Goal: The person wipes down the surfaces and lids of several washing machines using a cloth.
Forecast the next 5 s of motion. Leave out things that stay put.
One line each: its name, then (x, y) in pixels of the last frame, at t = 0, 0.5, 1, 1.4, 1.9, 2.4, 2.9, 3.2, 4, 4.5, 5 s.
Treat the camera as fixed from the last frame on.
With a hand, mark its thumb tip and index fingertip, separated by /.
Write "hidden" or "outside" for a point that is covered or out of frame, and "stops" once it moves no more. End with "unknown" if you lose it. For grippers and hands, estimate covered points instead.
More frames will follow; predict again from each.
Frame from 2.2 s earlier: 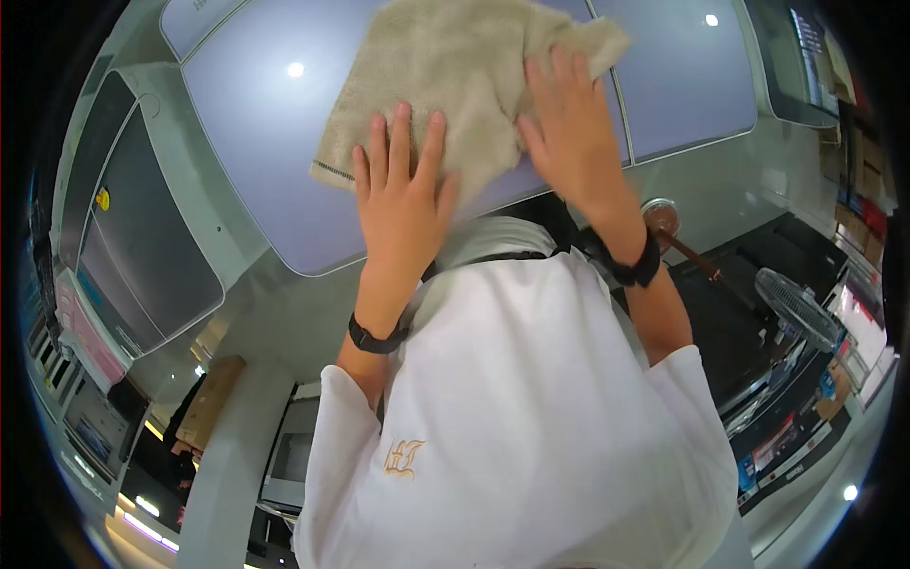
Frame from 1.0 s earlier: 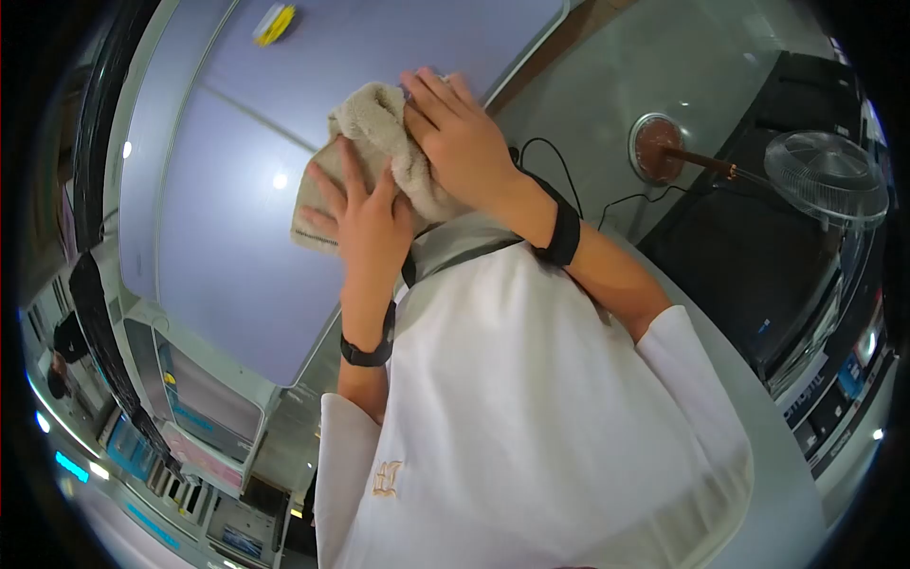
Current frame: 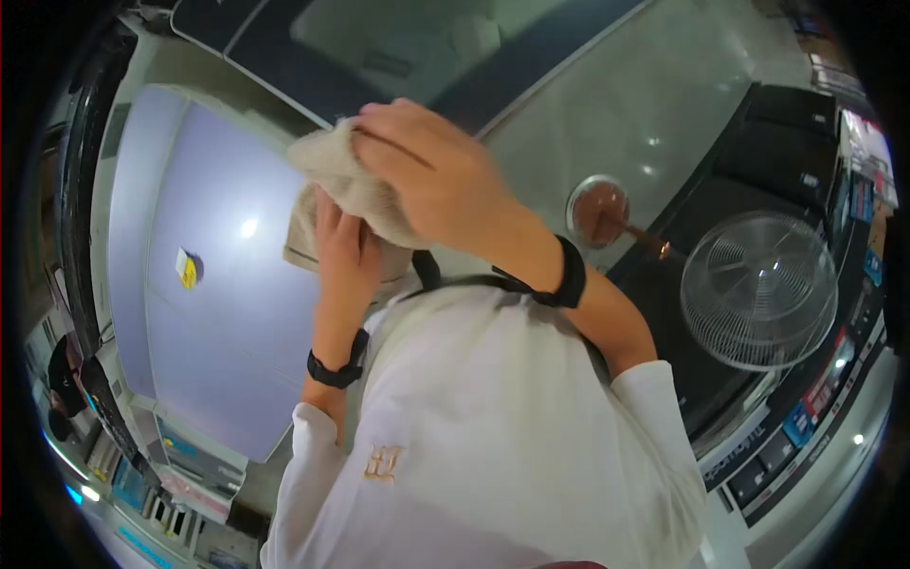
beige cloth: (348, 192) (437, 73) (504, 33) (580, 18) (595, 6) (580, 17) outside outside (473, 31) (443, 33) (512, 8)
left hand: (371, 214)/(364, 173) (414, 110)/(423, 60) (443, 56)/(435, 31) (544, 65)/(504, 55) (554, 50)/(541, 45) (455, 0)/outside (561, 69)/(532, 32) (513, 29)/outside (453, 40)/(414, 20) (404, 42)/(365, 23) (500, 36)/(468, 5)
right hand: (386, 163)/(365, 129) (505, 41)/(489, 8) outside outside outside outside (601, 18)/outside outside (529, 21)/(486, 10) outside outside

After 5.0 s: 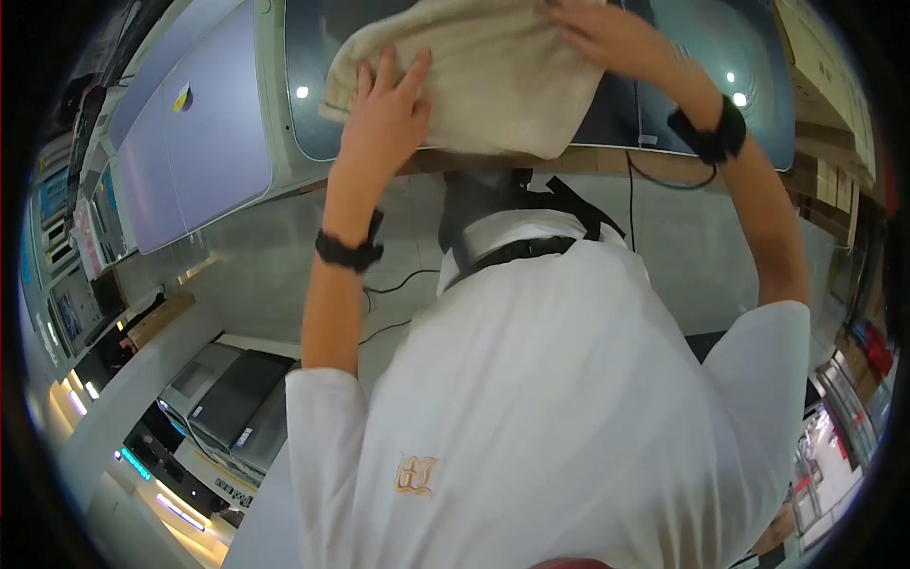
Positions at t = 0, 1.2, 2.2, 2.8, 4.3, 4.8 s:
beige cloth: (476, 74) (630, 100) (650, 89) (635, 86) (659, 80) (618, 83)
left hand: (431, 92)/(428, 52) (592, 151)/(618, 92) (591, 146)/(632, 96) (604, 152)/(635, 97) (645, 60)/(666, 25) unknown
right hand: (568, 51)/(543, 21) (676, 144)/(687, 106) (697, 152)/(690, 106) (677, 147)/(672, 112) (719, 80)/(727, 51) unknown

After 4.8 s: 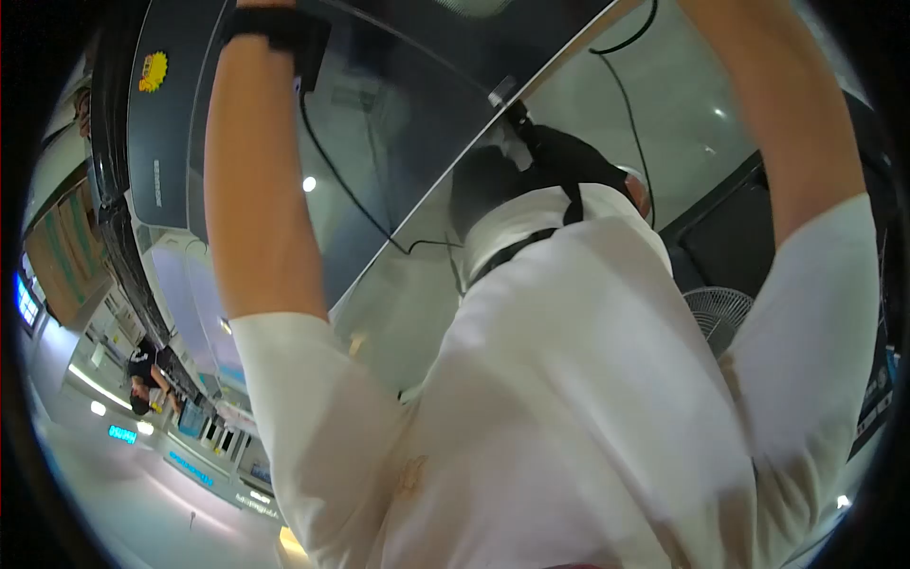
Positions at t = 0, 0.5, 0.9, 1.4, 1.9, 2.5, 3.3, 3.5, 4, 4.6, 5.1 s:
beige cloth: (433, 59) (402, 128) (380, 185) (290, 296) (311, 253) (617, 267) (838, 191) (838, 165) (862, 169) hidden hidden

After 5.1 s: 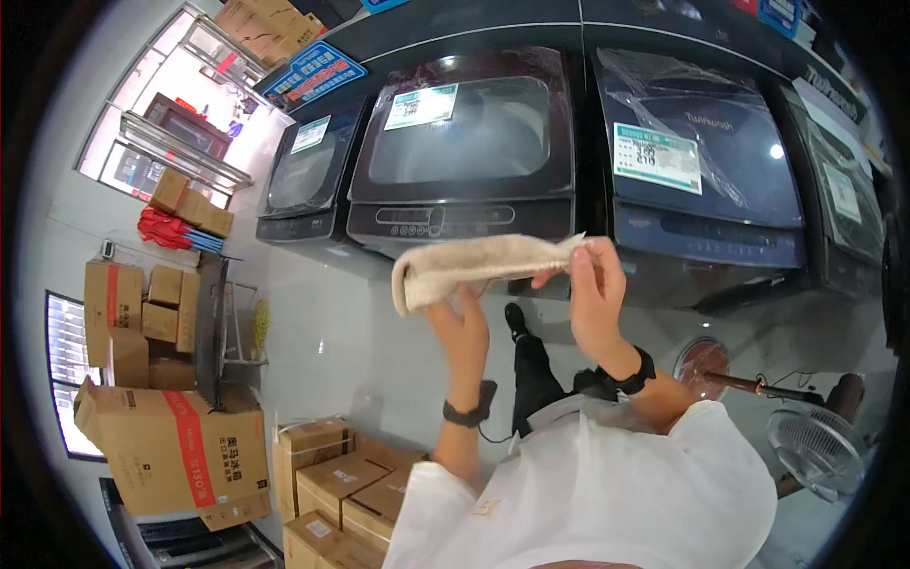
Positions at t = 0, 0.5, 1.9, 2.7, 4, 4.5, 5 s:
beige cloth: (476, 266) (453, 151) (440, 155) (434, 157) (403, 185) (383, 169) (390, 167)
left hand: (462, 284)/(441, 266) (443, 183)/(438, 155) (429, 175)/(418, 152) (431, 180)/(416, 157) (388, 203)/(380, 187) (381, 185)/(373, 175) (386, 181)/(370, 166)
right hand: (572, 248)/(561, 252) (482, 173)/(485, 144) (457, 160)/(458, 127) (452, 176)/(446, 148) (417, 181)/(411, 174) (392, 167)/(382, 164) (400, 162)/(387, 158)

